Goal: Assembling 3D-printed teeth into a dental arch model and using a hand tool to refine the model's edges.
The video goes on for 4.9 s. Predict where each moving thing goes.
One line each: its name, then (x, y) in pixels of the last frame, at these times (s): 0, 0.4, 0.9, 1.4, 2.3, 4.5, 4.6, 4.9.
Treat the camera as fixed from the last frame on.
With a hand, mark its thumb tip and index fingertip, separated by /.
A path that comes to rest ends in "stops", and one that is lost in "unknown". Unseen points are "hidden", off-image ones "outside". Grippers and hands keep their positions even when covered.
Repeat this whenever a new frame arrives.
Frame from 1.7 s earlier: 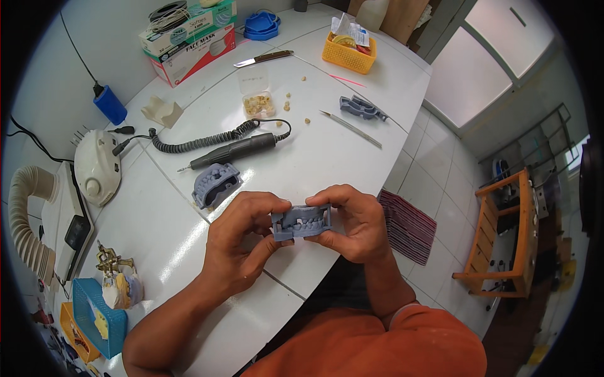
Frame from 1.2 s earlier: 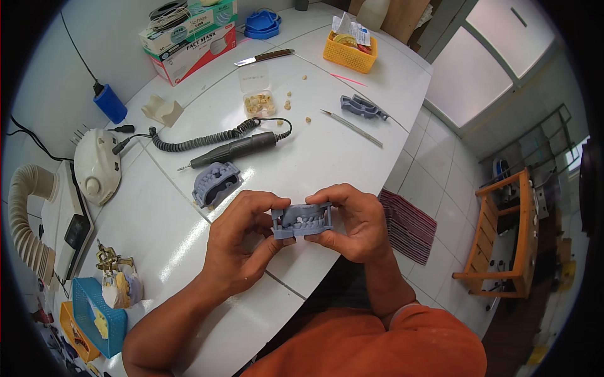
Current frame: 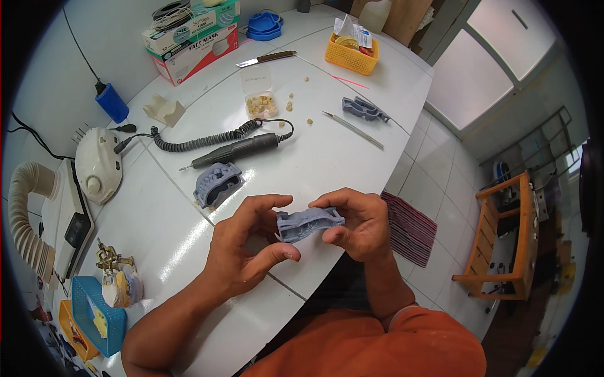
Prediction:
gray dental arch model half with tooth socket: (308, 218) (308, 218) (301, 217) (300, 216) (296, 224) stops
gray opposing dental arch model half: (310, 231) (309, 231) (302, 232) (301, 232) (298, 239) stops
left hand: (302, 256)/(285, 200) (304, 257)/(287, 203) (284, 239)/(288, 207) (282, 238)/(287, 207) (287, 243)/(290, 210) (291, 249)/(290, 215) stops
right hand: (319, 241)/(313, 205) (319, 240)/(313, 204) (308, 247)/(308, 206) (308, 247)/(306, 205) (305, 255)/(302, 213) stops

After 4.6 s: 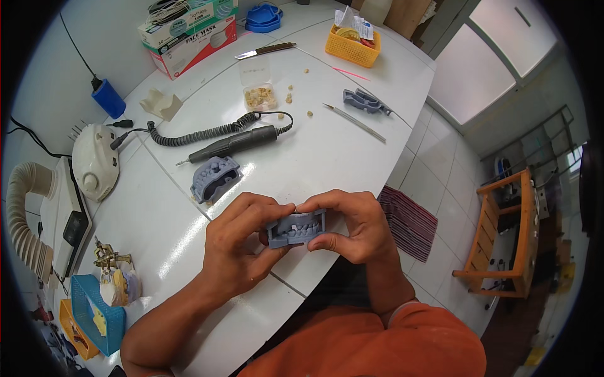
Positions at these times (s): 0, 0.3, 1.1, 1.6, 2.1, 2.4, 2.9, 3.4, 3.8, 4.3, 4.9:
gray dental arch model half with tooth socket: (295, 221) (296, 221) (296, 222) (296, 221) (296, 220) (296, 220) (296, 203) (291, 203) (280, 194) (282, 192) (277, 187)
gray opposing dental arch model half: (297, 236) (298, 236) (298, 237) (298, 236) (298, 235) (298, 235) (302, 217) (301, 218) (328, 169) (336, 153) (334, 153)
right hand: (306, 247)/(303, 209) (305, 247)/(302, 208) (305, 252)/(303, 210) (305, 253)/(303, 210) (306, 248)/(302, 208) (306, 247)/(302, 207) (309, 227)/(307, 180) (310, 219)/(302, 177) (335, 178)/(335, 151) (349, 154)/(348, 138) (298, 88)/(293, 81)

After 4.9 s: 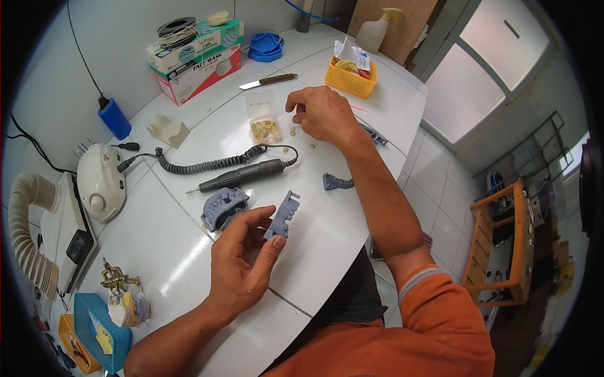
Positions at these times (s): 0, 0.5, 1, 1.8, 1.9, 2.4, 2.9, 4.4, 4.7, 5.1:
gray dental arch model half with tooth socket: (283, 216) (293, 230) (291, 233) (291, 232) (292, 233) (284, 211) (246, 190) (240, 201) stops
small ivory tooth crown: hidden hidden hidden hidden (296, 124) (298, 88) (239, 159) (242, 182) stops
left hand: (281, 237)/(271, 211) (285, 252)/(278, 228) (285, 255)/(277, 230) (283, 256)/(276, 229) (285, 254)/(277, 229) (263, 221)/(273, 209) (246, 206)/(243, 190) stops
right hand: (300, 119)/(295, 113) (281, 123)/(270, 118) (291, 113)/(281, 110) (298, 124)/(292, 121) (298, 125)/(293, 122) (303, 93)/(302, 85) (254, 155)/(250, 149) (258, 189)/(252, 178) stops

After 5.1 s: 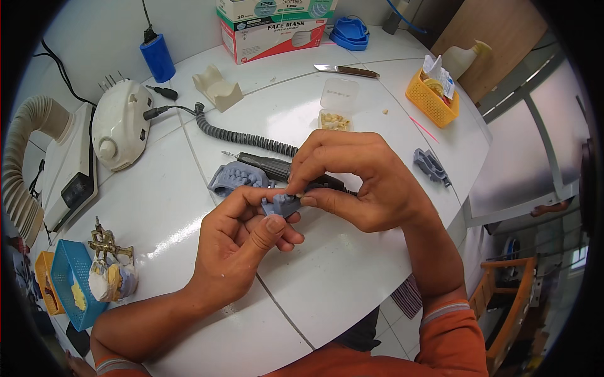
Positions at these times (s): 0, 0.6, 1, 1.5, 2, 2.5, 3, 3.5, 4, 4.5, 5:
gray dental arch model half with tooth socket: (280, 205) (283, 210) (282, 208) (282, 208) (282, 210) (284, 211) (283, 209) (282, 208) (284, 213) (309, 220) (308, 226)
small ivory tooth crown: (298, 195) (300, 196) (297, 198) (299, 197) (298, 198) (300, 198) (301, 195) (301, 198) (303, 201) (369, 104) hidden
left hand: (280, 219)/(286, 194) (289, 227)/(285, 196) (279, 216)/(285, 200) (286, 225)/(284, 195) (289, 227)/(283, 195) (290, 232)/(283, 195) (289, 229)/(284, 196) (284, 223)/(286, 199) (292, 229)/(290, 201) (301, 247)/(298, 213) (300, 253)/(300, 220)
right hand: (310, 199)/(301, 187) (311, 204)/(295, 191) (307, 206)/(294, 194) (309, 205)/(300, 192) (310, 204)/(300, 192) (310, 204)/(300, 188) (311, 202)/(306, 189) (307, 206)/(311, 189) (311, 208)/(311, 196) (365, 113)/(368, 106) (363, 111)/(363, 110)

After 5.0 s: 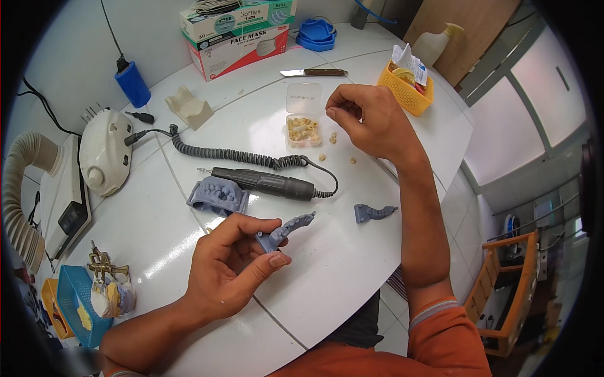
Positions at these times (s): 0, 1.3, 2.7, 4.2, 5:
gray dental arch model half with tooth socket: (284, 231) (287, 233) (288, 233) (289, 231) (268, 179)
left hand: (278, 258)/(276, 226) (280, 261)/(277, 229) (284, 260)/(280, 228) (284, 259)/(281, 227) (238, 193)/(250, 174)
right hand: (333, 112)/(334, 110) (310, 145)/(303, 139) (314, 147)/(310, 138) (307, 148)/(314, 137) (370, 148)/(372, 142)

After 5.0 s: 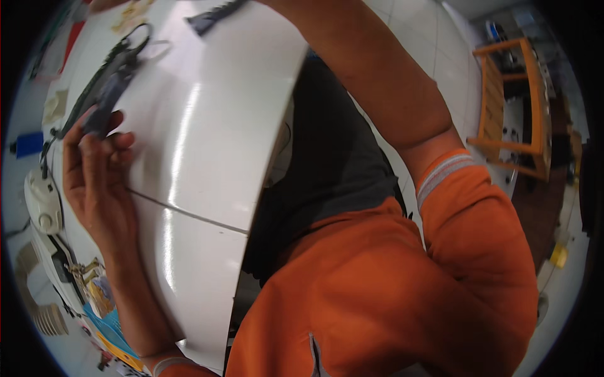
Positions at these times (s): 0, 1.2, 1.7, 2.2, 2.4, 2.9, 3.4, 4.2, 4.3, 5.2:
gray dental arch model half with tooth socket: (106, 102) (126, 124) (114, 143) (119, 147) (120, 145) (120, 146) (120, 147) (127, 152) (126, 150) (169, 147)
small ivory tooth crown: hidden (76, 94) (104, 127) (112, 131) (115, 129) (117, 129) (119, 130) (117, 131) (118, 126) hidden
left hand: (84, 139)/(93, 113) (125, 145)/(121, 123) (113, 155)/(114, 131) (125, 157)/(116, 131) (127, 156)/(117, 130) (126, 159)/(119, 135) (123, 160)/(119, 136) (137, 162)/(121, 142) (138, 163)/(120, 141) (171, 172)/(159, 157)
right hand: outside (90, 87)/(70, 90) (115, 120)/(94, 125) (122, 123)/(103, 131) (128, 122)/(103, 129) (128, 128)/(109, 124) (129, 132)/(113, 123) (132, 111)/(106, 129) (131, 110)/(109, 126) (136, 28)/(135, 32)

